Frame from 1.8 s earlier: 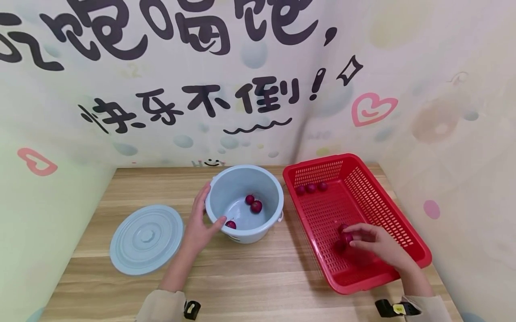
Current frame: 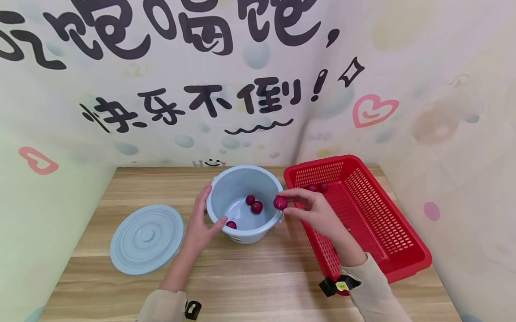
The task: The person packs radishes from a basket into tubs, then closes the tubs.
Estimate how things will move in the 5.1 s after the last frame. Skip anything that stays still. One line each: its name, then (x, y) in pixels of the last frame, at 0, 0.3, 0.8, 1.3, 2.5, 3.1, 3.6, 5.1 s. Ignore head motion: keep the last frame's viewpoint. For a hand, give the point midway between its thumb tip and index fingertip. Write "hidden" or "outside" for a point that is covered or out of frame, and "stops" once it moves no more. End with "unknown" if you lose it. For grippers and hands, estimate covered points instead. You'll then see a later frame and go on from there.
red radish: (280, 203) (271, 200) (259, 227) stops
right hand: (280, 202) (274, 201) (287, 194) (300, 191) (327, 209) (332, 221) (333, 229) (330, 242)

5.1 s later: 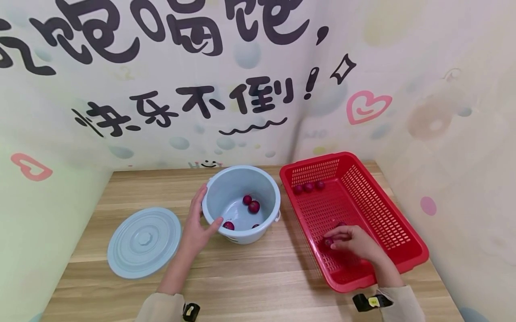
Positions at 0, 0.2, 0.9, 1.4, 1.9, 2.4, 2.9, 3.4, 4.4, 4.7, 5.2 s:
red radish: (329, 241) (327, 242) (323, 233) (303, 222) (276, 209) (269, 209) (252, 221) stops
right hand: (327, 240) (326, 240) (322, 232) (303, 220) (279, 208) (274, 206) (284, 205) (308, 206) (336, 213) (340, 212) (334, 228)

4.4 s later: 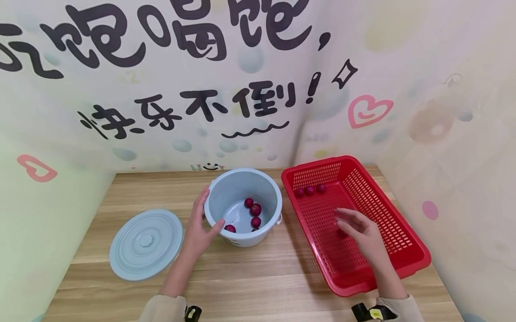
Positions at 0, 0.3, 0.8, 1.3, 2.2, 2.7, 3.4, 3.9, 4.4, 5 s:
red radish: (342, 232) (342, 232) (341, 232) (320, 240) (323, 245) (324, 240) (310, 213) (243, 219) stops
right hand: (338, 216) (342, 215) (335, 231) (322, 240) (322, 245) (322, 240) (307, 213) (272, 205) (287, 191) (311, 175)

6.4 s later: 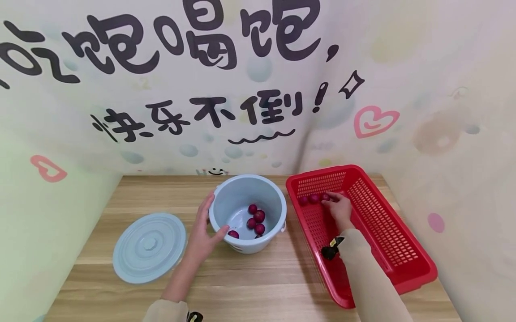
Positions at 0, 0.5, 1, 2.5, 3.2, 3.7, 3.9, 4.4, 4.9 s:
red radish: (325, 197) (326, 197) (326, 190) (233, 219) stops
right hand: (323, 196) (325, 197) (325, 189) (276, 191) (288, 188) (298, 186) (301, 185) (310, 185) (316, 188)

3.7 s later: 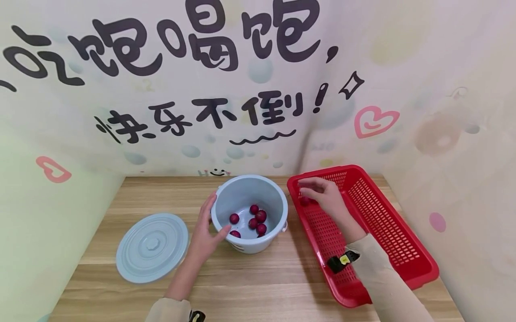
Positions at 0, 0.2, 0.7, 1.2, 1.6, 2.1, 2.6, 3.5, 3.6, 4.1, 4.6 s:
red radish: (315, 199) (315, 199) (315, 199) (315, 199) (316, 198) (316, 198) (319, 193) (290, 183) (285, 185) (260, 228) (260, 228)
right hand: (299, 186) (302, 185) (311, 185) (317, 188) (315, 197) (314, 197) (317, 192) (290, 182) (284, 184) (272, 189) (285, 183)

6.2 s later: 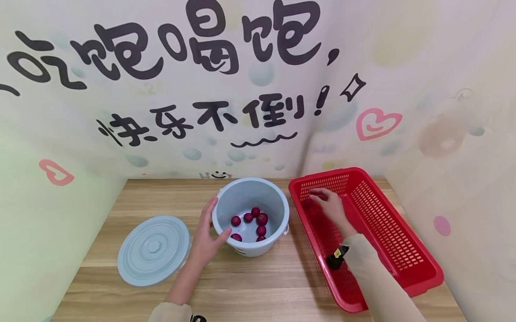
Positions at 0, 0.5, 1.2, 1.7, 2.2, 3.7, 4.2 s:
red radish: (306, 204) (308, 202) (314, 195) (304, 188) (279, 198) (270, 227) (270, 227)
right hand: (309, 194) (308, 201) (314, 194) (304, 188) (281, 195) (184, 246) (183, 249)

